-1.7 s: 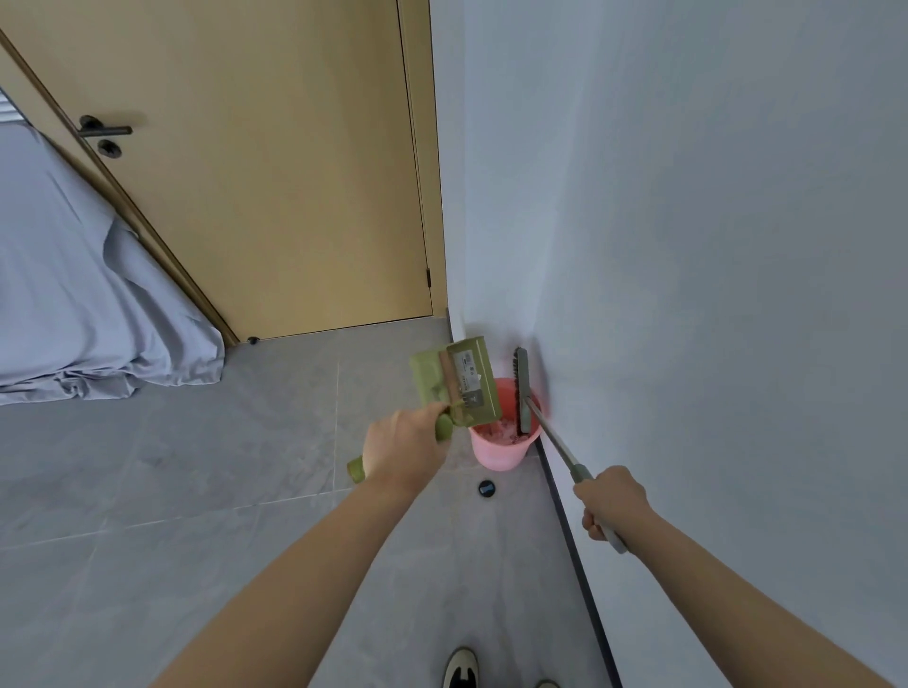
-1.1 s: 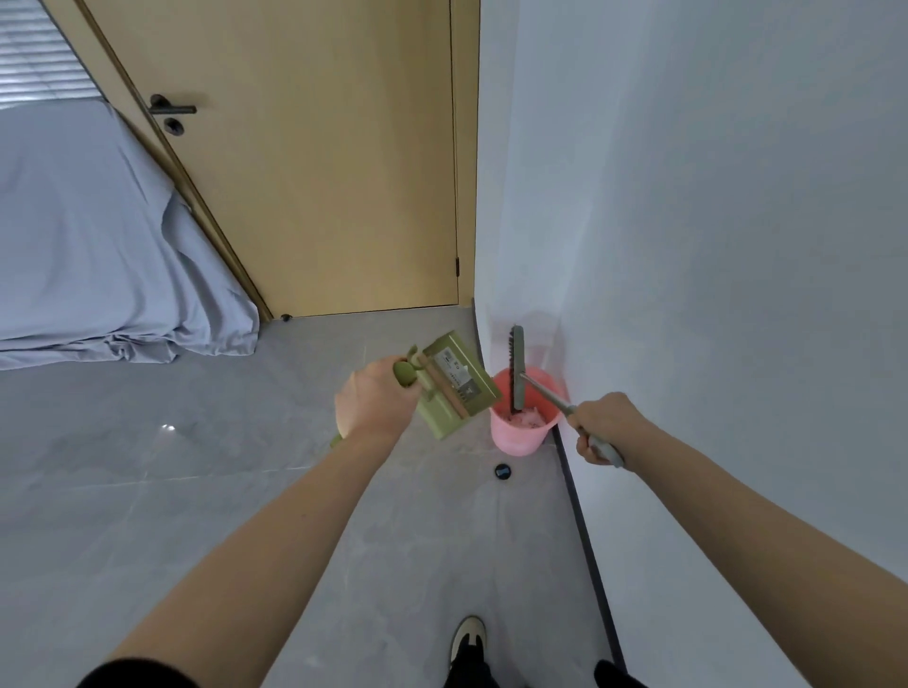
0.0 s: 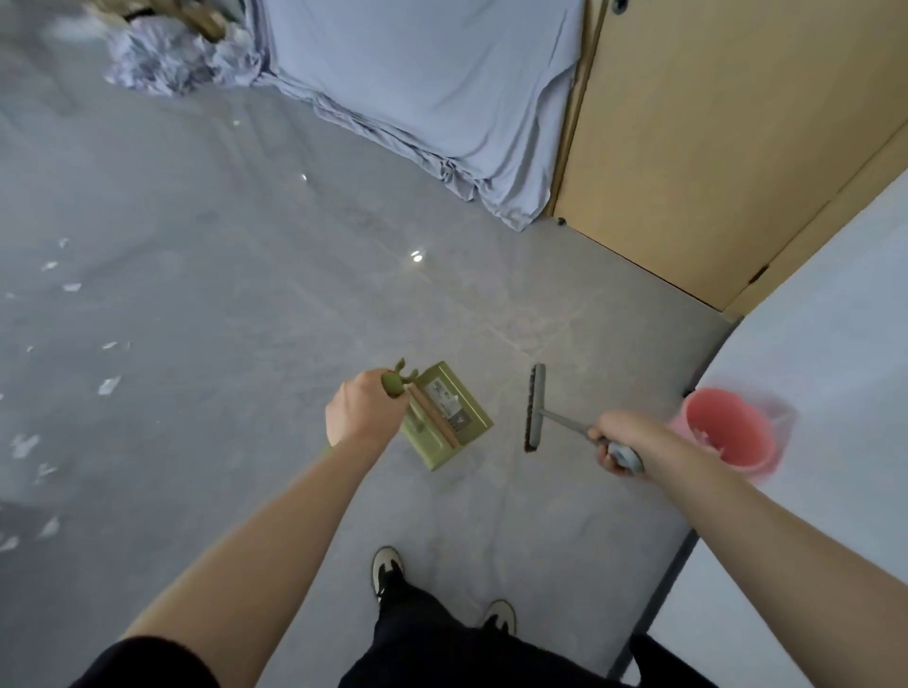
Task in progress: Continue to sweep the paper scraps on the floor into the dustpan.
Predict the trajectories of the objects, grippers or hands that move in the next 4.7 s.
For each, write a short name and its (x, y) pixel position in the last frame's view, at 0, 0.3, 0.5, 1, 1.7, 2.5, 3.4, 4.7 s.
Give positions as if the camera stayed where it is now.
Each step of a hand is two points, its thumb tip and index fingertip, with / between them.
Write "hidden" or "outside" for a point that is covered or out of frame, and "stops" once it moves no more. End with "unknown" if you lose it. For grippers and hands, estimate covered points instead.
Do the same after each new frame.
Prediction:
green long-handled dustpan: (443, 414) (326, 427) (244, 445) (51, 477) outside outside outside outside
gray broom: (548, 414) (414, 406) (320, 409) (134, 409) outside outside outside outside
left hand: (403, 390)/(400, 388) (278, 417)/(278, 416) (195, 434)/(195, 434) outside outside outside outside outside
right hand: (601, 442)/(601, 439) (464, 414)/(461, 411) (376, 405)/(374, 403) (188, 394)/(181, 390) outside outside outside outside

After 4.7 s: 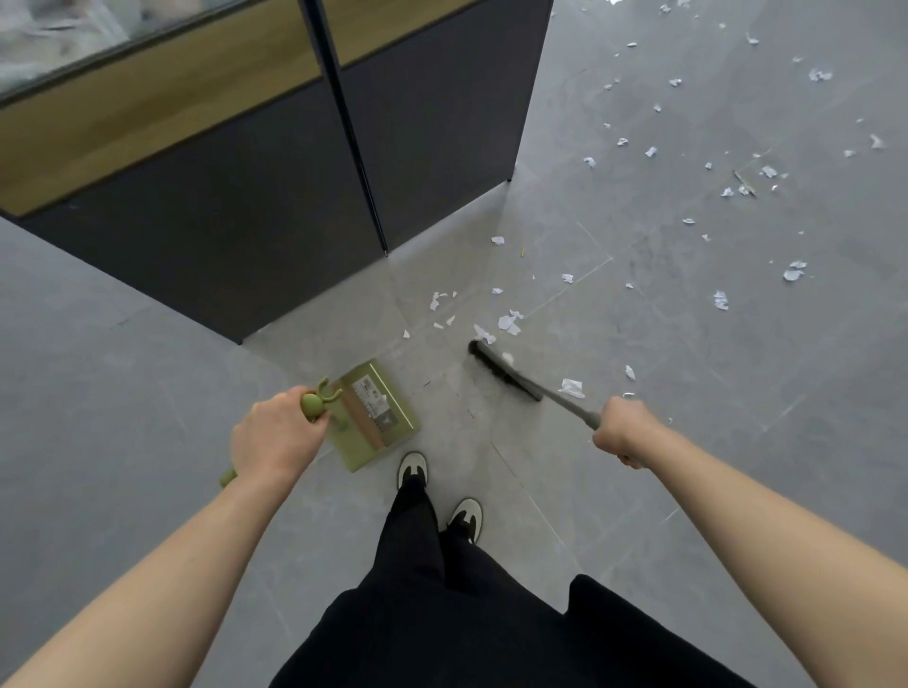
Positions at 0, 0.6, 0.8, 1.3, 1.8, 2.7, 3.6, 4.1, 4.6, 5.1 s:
green long-handled dustpan: (369, 413) (323, 349) (306, 334) (342, 319) (455, 278) (489, 186) (570, 195) (604, 226) (611, 251) (611, 249)
gray broom: (525, 380) (391, 325) (371, 310) (445, 274) (582, 268) (548, 158) (669, 224) (754, 292) (745, 339) (720, 303)
left hand: (326, 402)/(315, 401) (286, 342)/(281, 342) (272, 326)/(267, 327) (307, 308)/(302, 307) (427, 266)/(421, 265) (465, 177)/(460, 176) (547, 175)/(540, 178) (584, 199)/(577, 201) (588, 213)/(580, 212) (592, 213)/(584, 213)
right hand: (613, 435)/(611, 436) (483, 341)/(483, 343) (451, 329)/(447, 327) (500, 315)/(498, 311) (634, 303)/(632, 302) (584, 197)/(587, 186) (706, 265)/(712, 248) (783, 347)/(792, 335) (744, 385)/(747, 374) (746, 370)/(748, 358)

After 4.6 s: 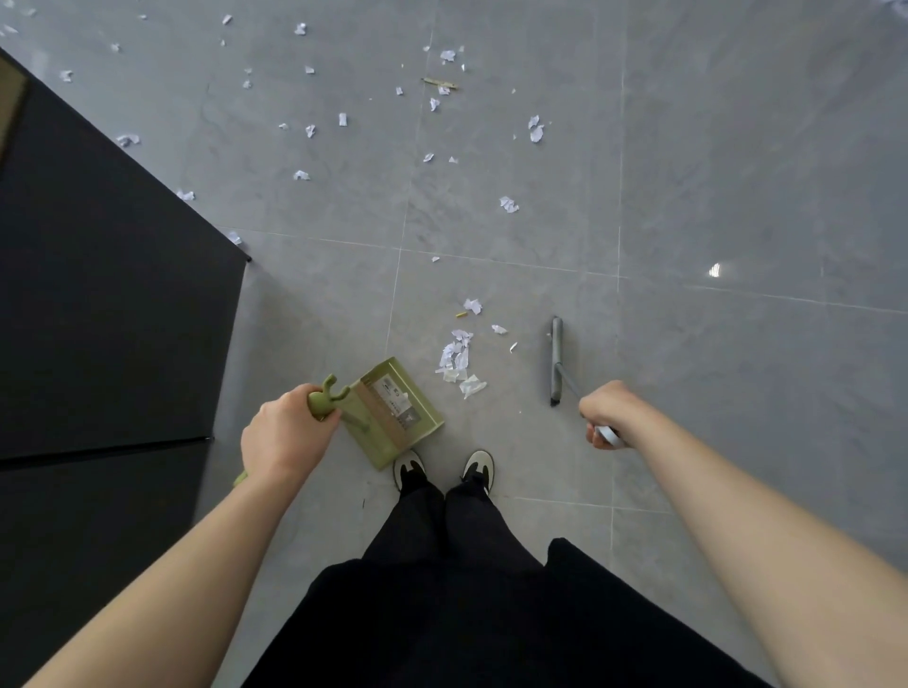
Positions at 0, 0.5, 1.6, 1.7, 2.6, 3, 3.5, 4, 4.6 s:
green long-handled dustpan: (390, 411) (388, 413) (375, 381) (377, 378) (452, 389) (443, 411) (424, 435) (400, 447) (393, 450)
gray broom: (563, 373) (519, 365) (493, 382) (478, 366) (535, 285) (503, 350) (470, 405) (485, 395) (446, 419)
pile of white paper scraps: (458, 360) (458, 360) (458, 360) (458, 360) (458, 360) (463, 365) (428, 415) (410, 422) (404, 428)
left hand: (334, 404)/(325, 404) (338, 401)/(330, 404) (330, 376)/(323, 382) (334, 373)/(328, 380) (399, 405)/(393, 408) (401, 421)/(398, 424) (385, 442)/(385, 449) (363, 467)/(362, 469) (358, 462)/(355, 461)
right hand: (595, 421)/(590, 412) (588, 417)/(581, 410) (504, 421)/(506, 418) (505, 403)/(509, 401) (597, 335)/(600, 345) (590, 396)/(580, 408) (570, 443)/(554, 443) (569, 435)/(557, 443) (552, 442)/(534, 438)

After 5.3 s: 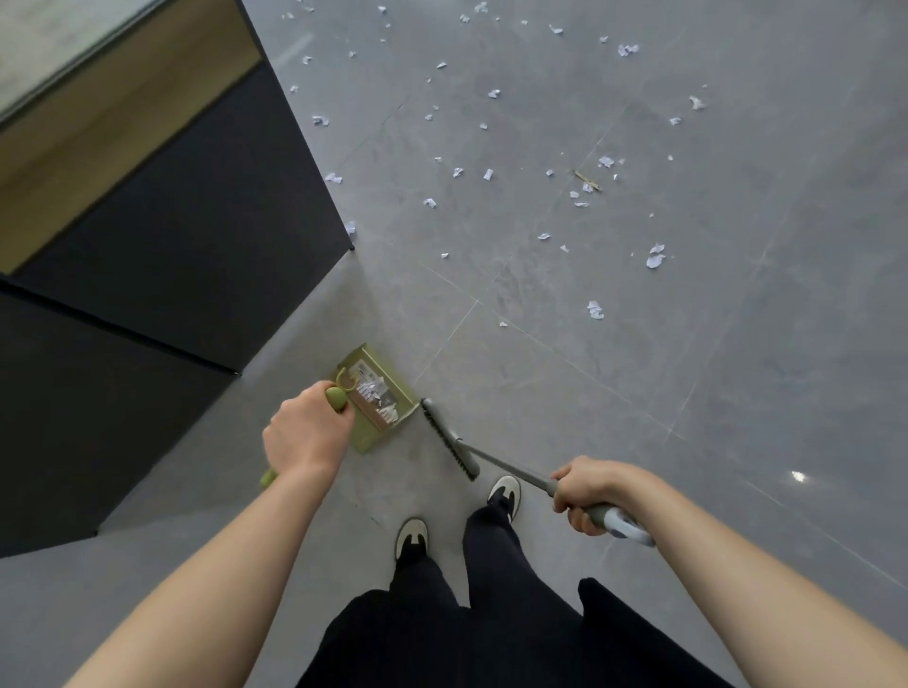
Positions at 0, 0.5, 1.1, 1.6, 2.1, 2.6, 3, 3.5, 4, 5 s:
green long-handled dustpan: (373, 397) (424, 366) (468, 272) (500, 182) (582, 153) (642, 136) (638, 125) (626, 94) (656, 78) (630, 99)
gray broom: (475, 451) (522, 409) (594, 286) (566, 254) (665, 191) (744, 171) (718, 170) (699, 119) (781, 120) (674, 95)
pile of white paper scraps: (377, 396) (397, 382) (434, 328) (457, 279) (499, 263) (536, 253) (535, 248) (531, 232) (543, 218) (535, 241)
left hand: (342, 401)/(337, 401) (393, 373)/(383, 374) (441, 277)/(430, 279) (478, 185)/(469, 194) (559, 150)/(550, 158) (617, 133)/(608, 140) (614, 120)/(605, 127) (606, 88)/(598, 98) (640, 77)/(632, 87) (614, 101)/(604, 107)
right hand: (568, 511)/(551, 500) (604, 447)/(596, 448) (650, 336)/(642, 339) (642, 292)/(625, 293) (725, 227)/(712, 238) (767, 211)/(758, 211) (730, 199)/(729, 193) (719, 150)/(721, 141) (792, 151)/(791, 140) (710, 116)/(713, 109)

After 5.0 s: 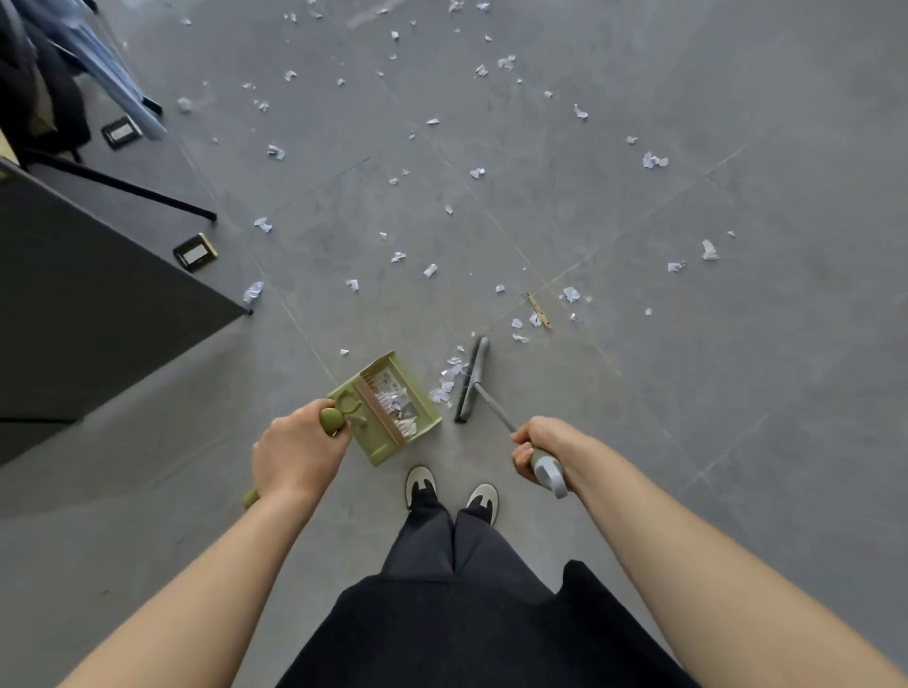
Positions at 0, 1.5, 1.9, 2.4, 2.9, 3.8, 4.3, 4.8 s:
green long-handled dustpan: (387, 407) (358, 398) (361, 397) (379, 377) (454, 303) (519, 231) (528, 208) (605, 208)
gray broom: (484, 394) (436, 391) (437, 393) (453, 377) (549, 300) (618, 224) (588, 218) (687, 216)
pile of white paper scraps: (397, 406) (367, 392) (371, 392) (386, 375) (462, 296) (526, 225) (536, 203) (611, 202)
left hand: (347, 417)/(340, 414) (319, 407)/(312, 407) (322, 406)/(316, 407) (340, 384)/(334, 386) (418, 321)/(413, 330) (477, 243)/(470, 250) (492, 213)/(484, 217) (572, 213)/(565, 217)
right hand: (517, 445)/(519, 441) (507, 459)/(500, 447) (490, 468)/(486, 457) (513, 440)/(506, 437) (610, 349)/(607, 345) (659, 277)/(646, 275) (647, 265)/(632, 264) (747, 255)/(727, 252)

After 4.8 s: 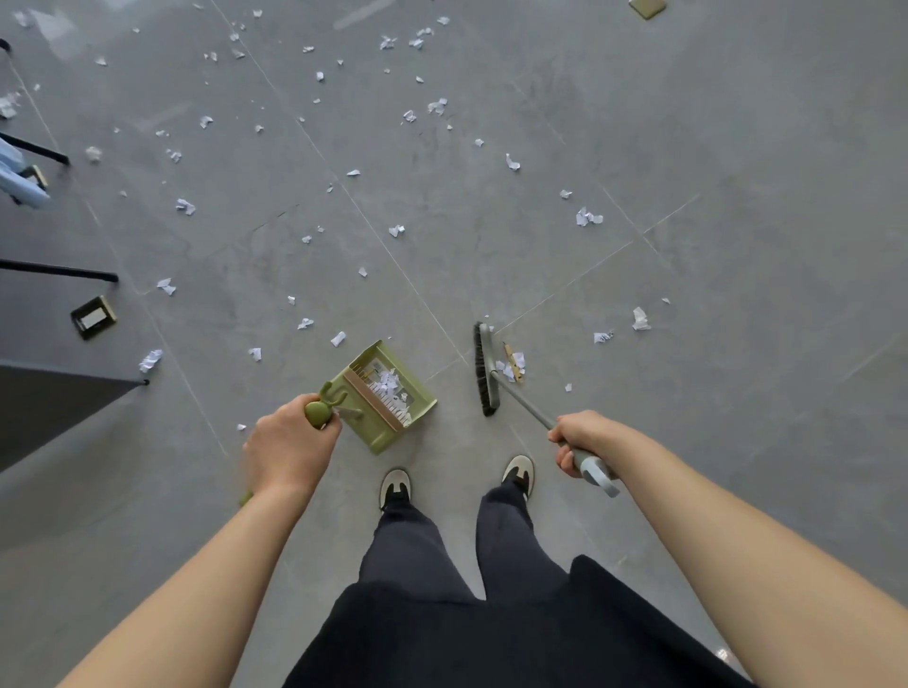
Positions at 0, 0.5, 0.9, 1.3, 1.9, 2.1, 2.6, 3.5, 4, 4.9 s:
green long-handled dustpan: (380, 396) (494, 387) (526, 364) (526, 338) (582, 306) (614, 297) (629, 301) (579, 304) stops
gray broom: (505, 383) (615, 370) (672, 379) (631, 344) (759, 311) (792, 295) (760, 274) (686, 271) (623, 288) (632, 283)
pile of white paper scraps: (389, 389) (502, 380) (535, 357) (536, 333) (590, 301) (621, 291) (635, 295) (585, 299) stops
small wooden stick: (512, 362) (512, 362) (512, 362) (576, 327) (581, 300) (581, 300) (581, 300) (581, 300) (550, 302) (527, 320)
left hand: (329, 412)/(325, 413) (450, 400)/(442, 399) (484, 377)/(474, 370) (484, 346)/(478, 342) (538, 309)/(528, 310) (575, 301)/(562, 301) (591, 306)/(578, 306) (541, 309)/(531, 311) stops
right hand: (560, 440)/(545, 429) (670, 434)/(652, 428) (684, 437)/(681, 426) (647, 392)/(653, 388) (757, 362)/(750, 354) (798, 339)/(785, 334) (783, 322)/(781, 313) (719, 318)/(706, 318) (686, 344)/(666, 353) (690, 329)/(668, 335)

